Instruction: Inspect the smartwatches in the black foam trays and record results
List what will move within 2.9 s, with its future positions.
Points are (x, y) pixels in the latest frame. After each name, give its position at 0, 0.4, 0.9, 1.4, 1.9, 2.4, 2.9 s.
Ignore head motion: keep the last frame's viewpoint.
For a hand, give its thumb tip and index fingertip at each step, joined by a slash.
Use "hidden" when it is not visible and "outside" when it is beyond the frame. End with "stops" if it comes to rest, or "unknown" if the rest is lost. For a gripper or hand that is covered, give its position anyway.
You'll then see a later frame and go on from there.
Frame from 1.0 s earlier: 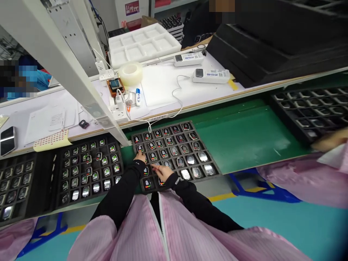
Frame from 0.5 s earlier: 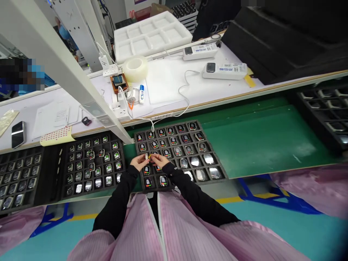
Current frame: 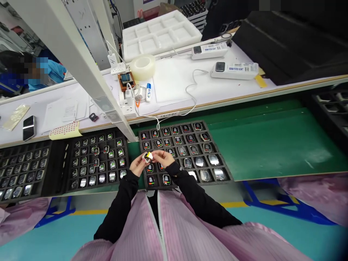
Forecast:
smartwatch with colorful screen: (148, 157) (148, 161) (147, 164) (148, 159) stops
left hand: (145, 160)/(146, 153) (145, 163)/(147, 156) (146, 168)/(147, 158) (148, 164)/(147, 152) (155, 159)/(150, 150) (151, 159)/(150, 152) (151, 164)/(146, 152)
right hand: (152, 155)/(151, 154) (154, 159)/(151, 158) (149, 163)/(149, 160) (151, 158)/(150, 156) (161, 155)/(157, 148) (171, 157)/(175, 151) (167, 157)/(169, 152)

